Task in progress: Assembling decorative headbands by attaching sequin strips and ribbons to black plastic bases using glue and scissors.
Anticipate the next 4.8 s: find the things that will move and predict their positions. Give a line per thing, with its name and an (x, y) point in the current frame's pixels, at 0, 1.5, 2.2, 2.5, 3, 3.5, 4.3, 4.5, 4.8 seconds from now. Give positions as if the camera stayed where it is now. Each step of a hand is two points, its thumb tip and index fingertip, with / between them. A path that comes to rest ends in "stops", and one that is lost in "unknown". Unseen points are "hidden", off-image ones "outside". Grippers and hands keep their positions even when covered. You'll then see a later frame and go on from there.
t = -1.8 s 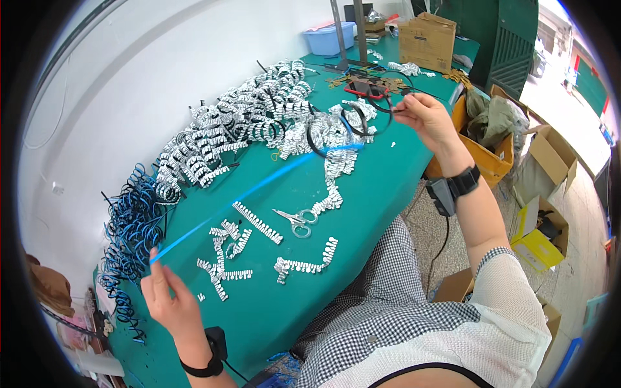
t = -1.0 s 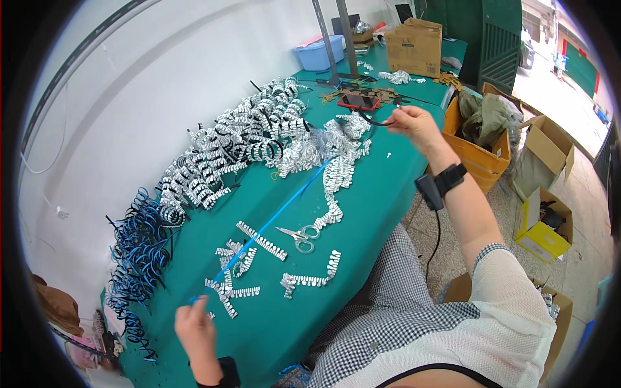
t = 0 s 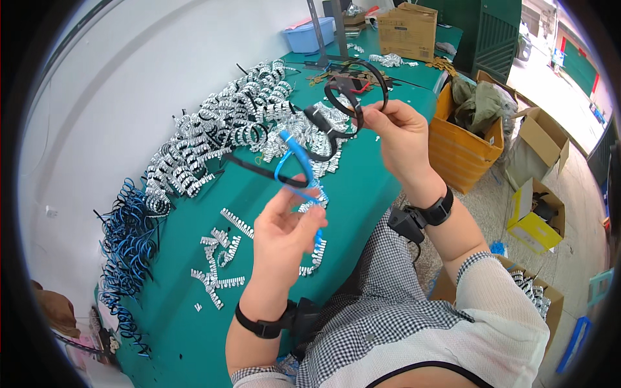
black spiral plastic band: (330, 121) (326, 199) (313, 172) (318, 178) (311, 179) (339, 166) (385, 127) (355, 162) (320, 246)
blue backing film strip: (296, 170) (300, 223) (291, 206) (259, 216) (278, 212) (307, 210) (146, 375) outside outside
left hand: (310, 202)/(305, 187) (278, 186)/(278, 188) (295, 242)/(295, 230) (227, 237)/(226, 214) (260, 219)/(257, 224) (280, 224)/(279, 226) (161, 363)/(158, 364) outside (208, 357)/(208, 351)
right hand: (370, 115)/(368, 107) (340, 167)/(340, 172) (332, 156)/(338, 152) (352, 159)/(349, 151) (336, 176)/(343, 169) (368, 135)/(363, 135) (398, 107)/(391, 109) (361, 134)/(355, 135) (326, 218)/(320, 211)

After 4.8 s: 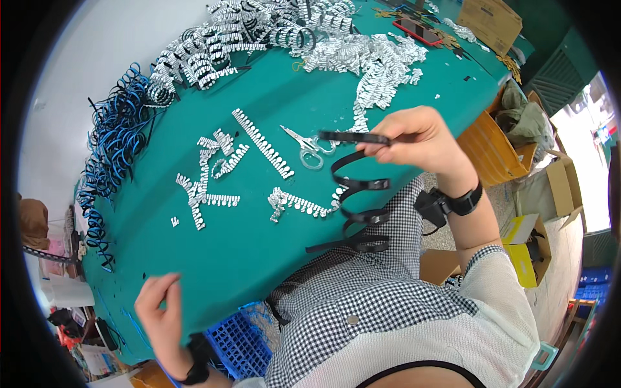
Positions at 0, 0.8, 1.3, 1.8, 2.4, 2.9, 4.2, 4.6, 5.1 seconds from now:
black spiral plastic band: (361, 189) (292, 255) (227, 239) (251, 203) (254, 198) (255, 197) (233, 188) stops
silver sequin strip: (309, 207) (309, 207) (317, 185) (346, 167) (364, 163) (343, 164) (280, 193) (281, 194) (275, 197)
left hand: (174, 291)/(175, 284) (212, 256)/(213, 249) (165, 252)/(175, 243) (211, 206)/(221, 192) (199, 208)/(215, 192) (214, 210)/(226, 194) (232, 206)/(240, 181) (233, 208)/(240, 183) (227, 202)/(235, 185)
right hand: (382, 157)/(377, 146) (312, 226)/(269, 158) (360, 173)/(358, 165) (378, 113)/(370, 109) (315, 187)/(315, 178) (309, 196)/(305, 184) (243, 204)/(244, 197) (243, 198)/(244, 192) (240, 202)/(238, 192)

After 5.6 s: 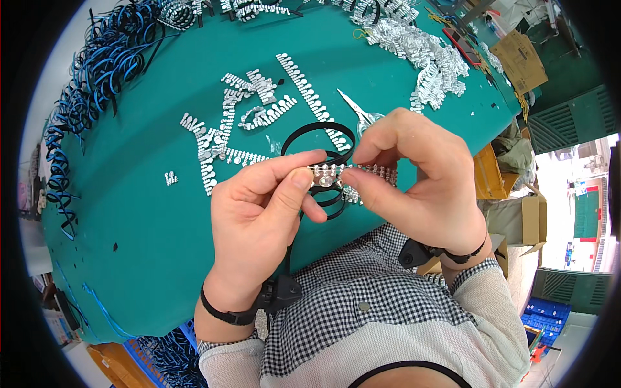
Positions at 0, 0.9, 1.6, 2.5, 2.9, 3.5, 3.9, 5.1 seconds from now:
black spiral plastic band: (320, 165) (328, 179) (325, 186) (324, 185) (322, 186) (323, 188) (325, 179) (326, 169)
silver sequin strip: (354, 175) (353, 163) (349, 170) (351, 170) (348, 172) (348, 172) (345, 165) (336, 173)
left hand: (301, 171)/(316, 158) (250, 150)/(265, 125) (305, 180)/(306, 158) (311, 191)/(312, 166) (303, 176)/(307, 163) (287, 183)/(296, 170) (309, 173)/(301, 167) (302, 178)/(303, 166)
right hand: (355, 177)/(363, 155) (364, 160)/(361, 157) (352, 168)/(350, 163) (357, 166)/(352, 160) (352, 170)/(347, 161) (350, 165)/(348, 160) (351, 165)/(352, 155) (351, 176)/(346, 142)

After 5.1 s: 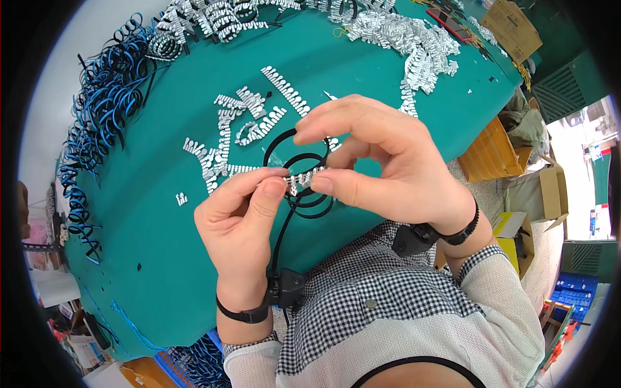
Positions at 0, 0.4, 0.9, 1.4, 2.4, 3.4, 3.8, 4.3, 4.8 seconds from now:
black spiral plastic band: (303, 175) (277, 173) (308, 195) (313, 188) (347, 216) (364, 230) (350, 219) (370, 206) (366, 200)
silver sequin strip: (312, 177) (287, 156) (318, 169) (338, 194) (389, 205) (380, 218) (387, 211) (386, 207) (378, 225)
left hand: (283, 186)/(284, 174) (225, 178)/(238, 177) (228, 190)/(241, 191) (252, 180)/(260, 185) (248, 184)/(264, 176) (321, 211)/(325, 207) (312, 190)/(315, 194) (295, 206)/(294, 201) (302, 183)/(302, 186)
right hand: (325, 178)/(315, 147) (326, 193)/(317, 153) (339, 159)/(314, 163) (369, 207)/(365, 187) (437, 222)/(415, 218) (426, 226)/(403, 208) (442, 225)/(436, 219) (434, 201)/(423, 195) (430, 258)/(433, 245)

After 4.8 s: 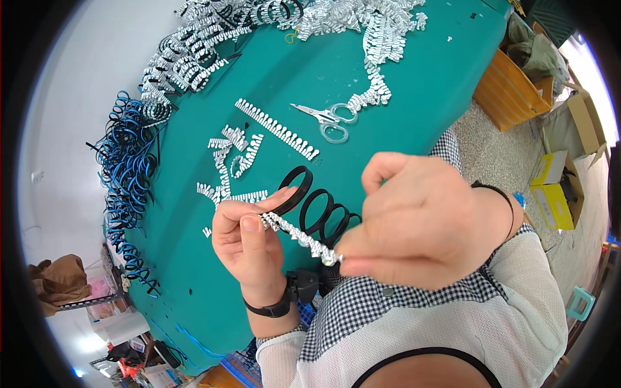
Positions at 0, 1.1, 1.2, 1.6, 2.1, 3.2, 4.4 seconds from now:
black spiral plastic band: (315, 211) (315, 229) (316, 228) (307, 230) (319, 226) (334, 256) (319, 217)
silver sequin strip: (306, 241) (301, 217) (299, 218) (297, 224) (296, 204) (329, 258) (298, 211)
left hand: (245, 216)/(254, 215) (229, 236)/(235, 232) (229, 238)/(237, 234) (209, 217)/(239, 208) (292, 218)/(282, 185) (301, 286)/(294, 259) (309, 224)/(298, 184)
right hand: (354, 270)/(352, 258) (336, 197)/(325, 187) (331, 196)/(318, 186) (322, 206)/(311, 202) (328, 200)/(322, 191) (381, 233)/(375, 221) (325, 210)/(322, 199)

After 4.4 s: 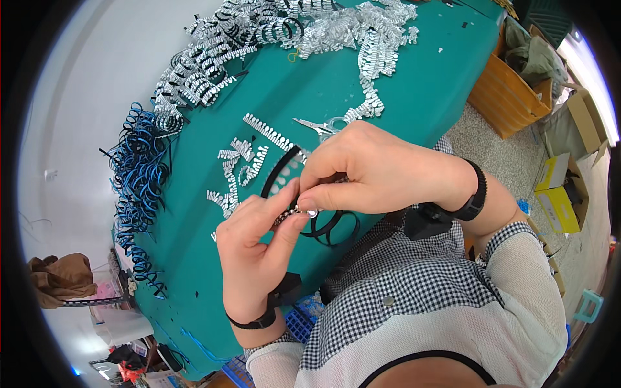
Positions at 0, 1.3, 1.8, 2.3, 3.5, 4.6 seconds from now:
black spiral plastic band: (310, 213) (286, 238) (277, 239) (284, 246) (280, 232) (299, 234)
silver sequin strip: (293, 209) (300, 210) (303, 219) (286, 219) (303, 226) (309, 232)
left hand: (303, 221)/(293, 185) (261, 243)/(260, 235) (265, 247)/(259, 237) (265, 237)/(264, 232) (267, 243)/(262, 233) (286, 256)/(281, 237)
right hand: (316, 207)/(314, 198) (370, 183)/(351, 173) (331, 169)/(340, 189) (328, 243)/(314, 212) (371, 200)/(356, 195) (377, 196)/(379, 191)

